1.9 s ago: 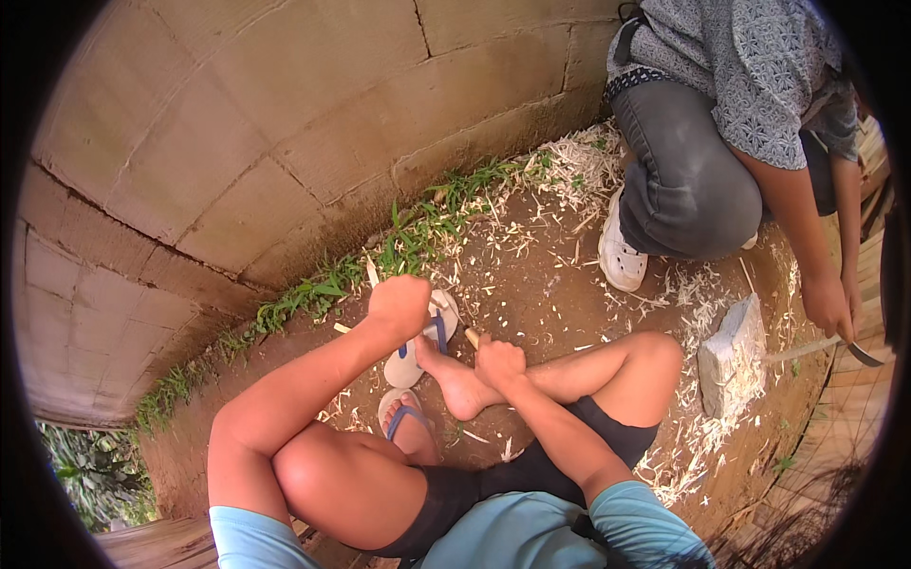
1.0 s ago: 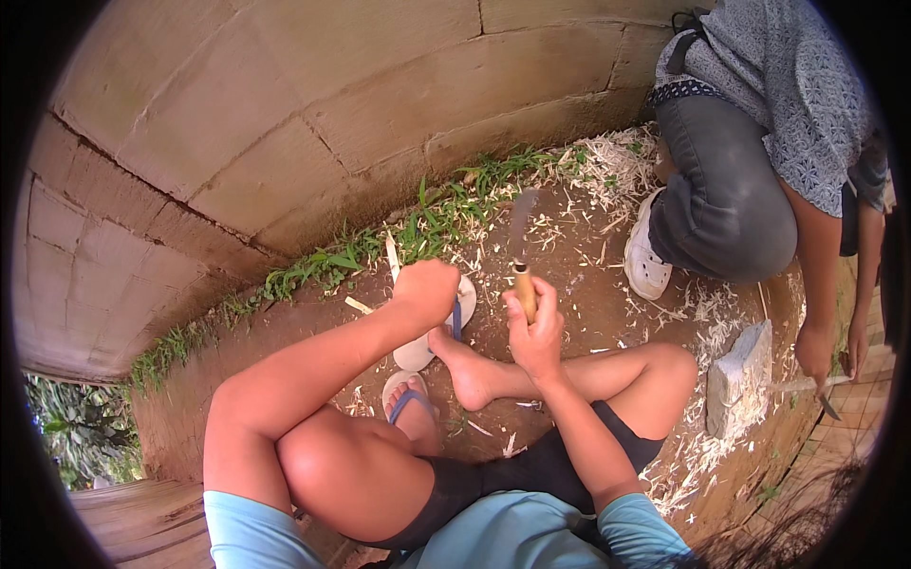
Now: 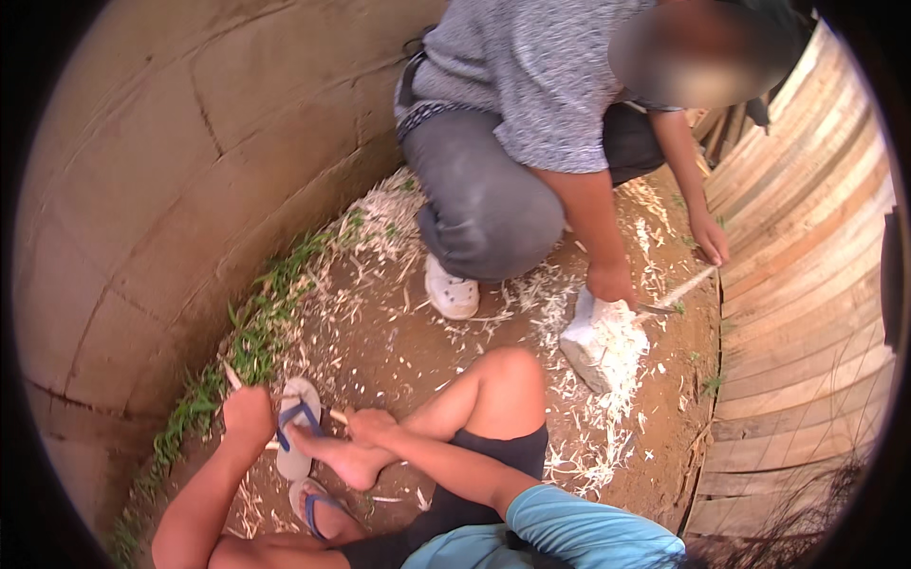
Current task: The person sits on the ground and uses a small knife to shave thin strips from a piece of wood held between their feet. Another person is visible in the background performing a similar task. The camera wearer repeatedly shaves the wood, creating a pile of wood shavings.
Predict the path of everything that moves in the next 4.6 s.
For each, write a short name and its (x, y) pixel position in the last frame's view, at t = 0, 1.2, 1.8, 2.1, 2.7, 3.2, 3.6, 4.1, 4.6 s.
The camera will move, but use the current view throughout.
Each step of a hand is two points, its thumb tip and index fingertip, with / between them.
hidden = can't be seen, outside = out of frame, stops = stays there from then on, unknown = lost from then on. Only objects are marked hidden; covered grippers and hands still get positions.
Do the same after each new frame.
curved knife with wooden handle: (326, 411) (331, 405) (350, 420) (349, 417) (347, 411) (351, 410) (366, 392) (322, 411) (319, 351)
right hand: (350, 431)/(354, 417) (348, 421)/(354, 407) (364, 428)/(362, 422) (366, 431)/(364, 429) (370, 430)/(366, 428) (373, 427)/(368, 424) (370, 419)/(374, 417) (337, 424)/(336, 414) (334, 394)/(334, 376)

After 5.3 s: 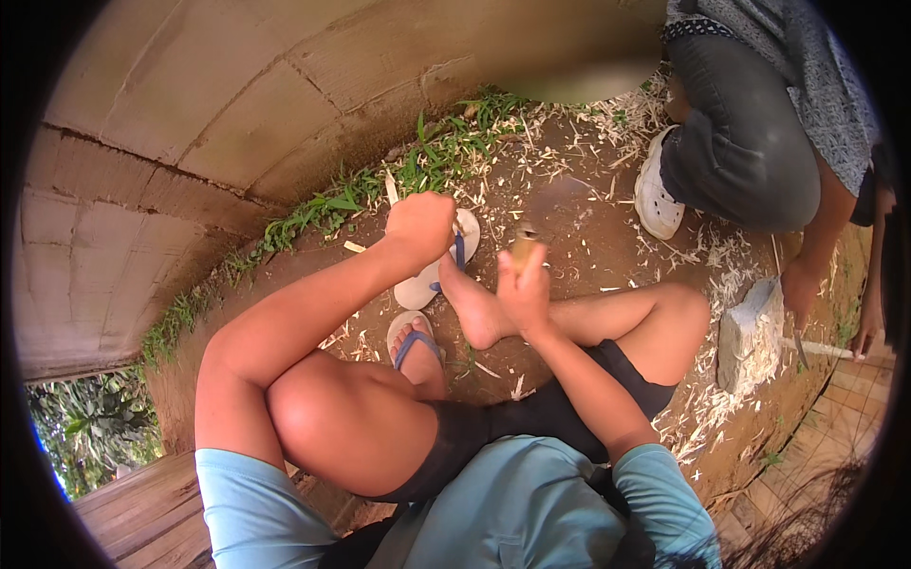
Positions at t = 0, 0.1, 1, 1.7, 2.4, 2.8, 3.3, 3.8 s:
curved knife with wooden handle: (527, 235) (475, 257) (506, 222) (459, 248) (467, 250) stops
thin wooden stick: (457, 225) (454, 225) (454, 222) (440, 218) (433, 223) (437, 215) (424, 217) (421, 216)
left hand: (437, 230)/(434, 226) (436, 230)/(434, 225) (443, 226)/(431, 223) (428, 231)/(409, 231) (417, 227)/(404, 228) (420, 212)/(407, 211) (409, 220)/(396, 214) (406, 214)/(386, 212)
right hand: (501, 266)/(518, 252) (485, 289)/(499, 278) (491, 259)/(506, 250) (480, 283)/(491, 273) stops

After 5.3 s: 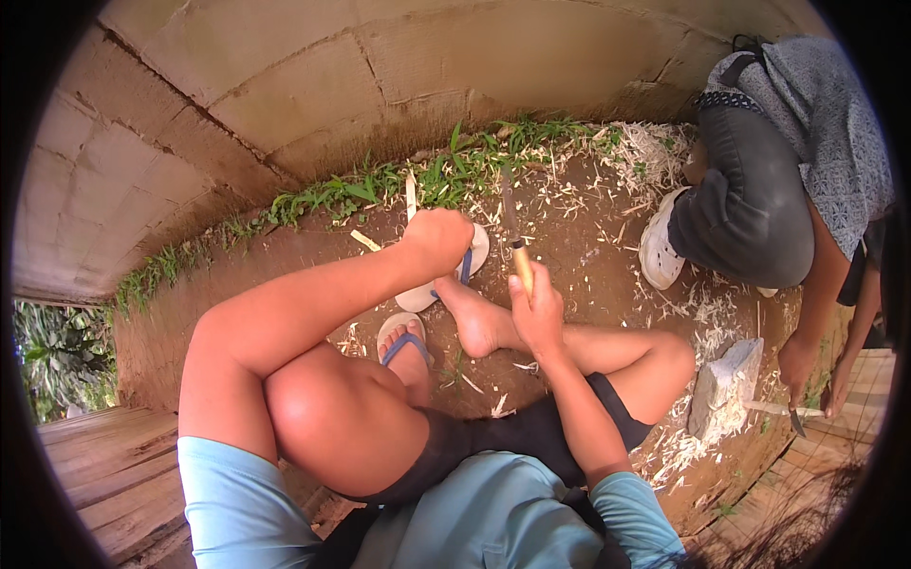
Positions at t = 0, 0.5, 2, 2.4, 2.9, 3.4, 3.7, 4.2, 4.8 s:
curved knife with wooden handle: (517, 240) (488, 260) (489, 283) (492, 252) (477, 261) (469, 272) (558, 245) (552, 259) (500, 229)
thin wooden stick: (474, 242) (468, 238) (476, 243) (455, 230) (452, 220) (452, 225) (458, 229) (476, 239) (469, 237)
left hand: (447, 252)/(450, 233) (443, 249)/(443, 234) (450, 247)/(449, 241) (432, 232)/(428, 222) (430, 224)/(424, 219) (433, 221)/(424, 219) (442, 230)/(432, 224) (456, 255)/(449, 239) (445, 249)/(442, 234)
right hand: (512, 282)/(524, 272) (502, 291)/(515, 287) (486, 296)/(503, 291) (483, 286)/(497, 278) (484, 290)/(496, 285) (477, 307)/(490, 304) (506, 280)/(520, 266) (503, 282)/(514, 274) (504, 276)/(515, 262)

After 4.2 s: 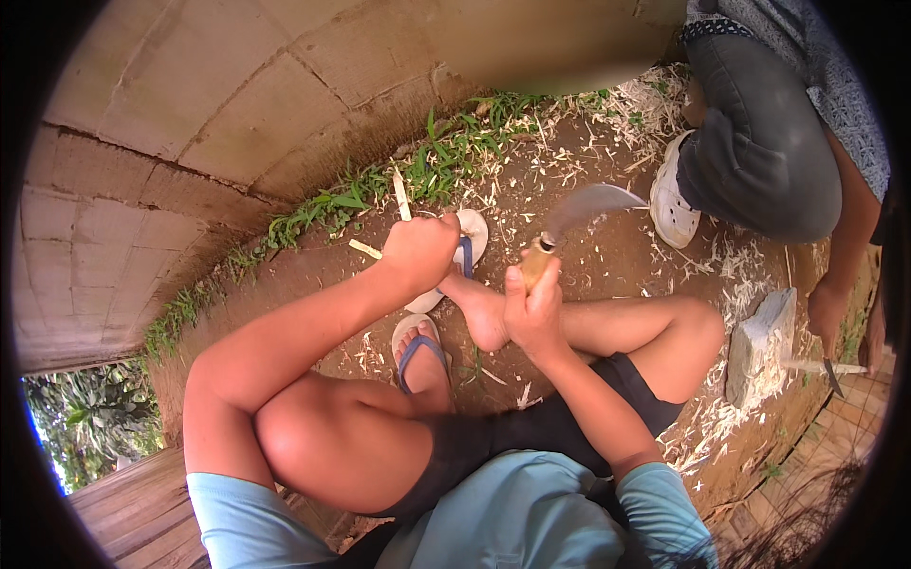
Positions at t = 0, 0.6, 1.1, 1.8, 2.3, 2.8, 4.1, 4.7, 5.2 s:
curved knife with wooden handle: (548, 238) (485, 215) (496, 223) (477, 252) (470, 255) (503, 267) (481, 248) (486, 260) (475, 267)
thin wooden stick: (464, 230) (456, 230) (455, 228) stops
left hand: (446, 251)/(435, 236) (433, 248)/(427, 233) (431, 243)/(425, 231) (428, 236)/(420, 230) (417, 232)/(410, 230) (412, 218)/(407, 214) (433, 227)/(428, 221) (431, 225)/(425, 219) (441, 227)/(430, 222)
right hand: (497, 273)/(510, 260) (497, 266)/(509, 248) (499, 271)/(513, 260) (491, 281)/(503, 270) (486, 285)/(497, 280) (472, 293)/(487, 283) (491, 270)/(501, 261) (496, 286)/(510, 278) (482, 303)/(498, 293)

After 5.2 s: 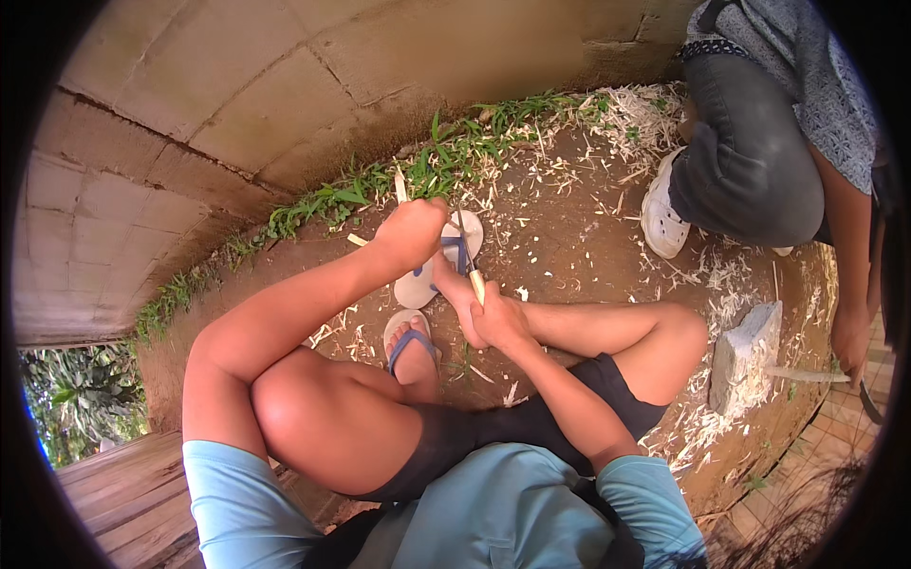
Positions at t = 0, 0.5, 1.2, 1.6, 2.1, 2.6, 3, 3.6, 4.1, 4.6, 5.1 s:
curved knife with wooden handle: (471, 266) (498, 242) (520, 248) (477, 249) (477, 254) (475, 263) (515, 249) (521, 240) (480, 219) (471, 228) (471, 241)
left hand: (443, 224)/(432, 219) (446, 222)/(435, 219) (441, 234)/(439, 227) (429, 231)/(428, 224) (427, 225)/(425, 222) (437, 234)/(435, 228) (440, 239)/(441, 228) (436, 229)/(437, 223) (429, 220)/(428, 218) (425, 217)/(415, 216) (438, 211)/(414, 222)
right hand: (476, 302)/(491, 293) (493, 276)/(506, 271) (497, 271)/(507, 255) (490, 273)/(501, 270) (491, 285)/(505, 281) (485, 296)/(500, 294) (486, 273)/(501, 273) (491, 263)/(502, 260) (485, 259)/(498, 250) (481, 268)/(495, 256) (483, 274)/(489, 256)

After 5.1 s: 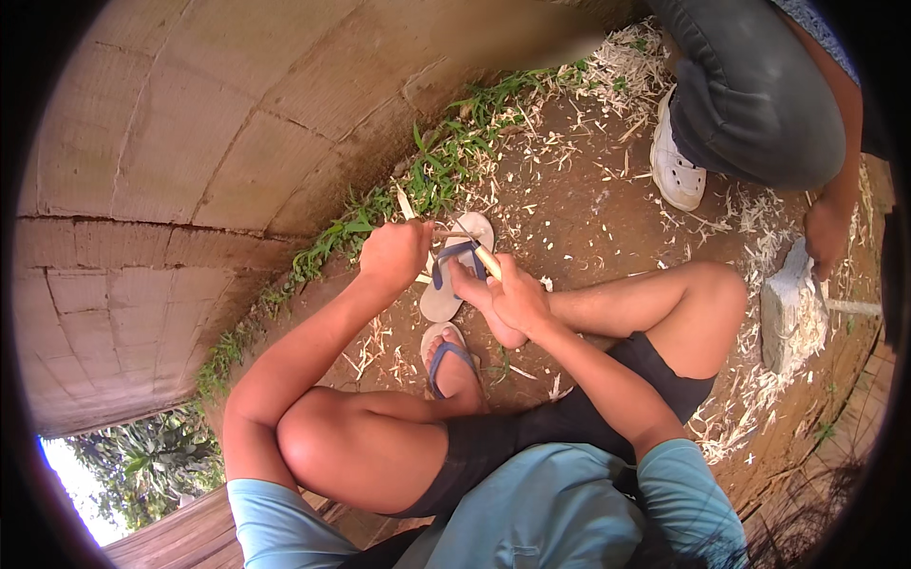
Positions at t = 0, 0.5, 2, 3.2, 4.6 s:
curved knife with wooden handle: (475, 245) (480, 253) (471, 220) (478, 216) (475, 259)
left hand: (431, 225)/(413, 242) (438, 229)/(418, 247) (433, 227)/(412, 243) (437, 244)/(422, 244) (409, 248)/(401, 244)
right hand: (495, 276)/(498, 255) (500, 289)/(512, 280) (486, 268)/(493, 249) (492, 263)/(508, 246) (496, 286)/(506, 269)

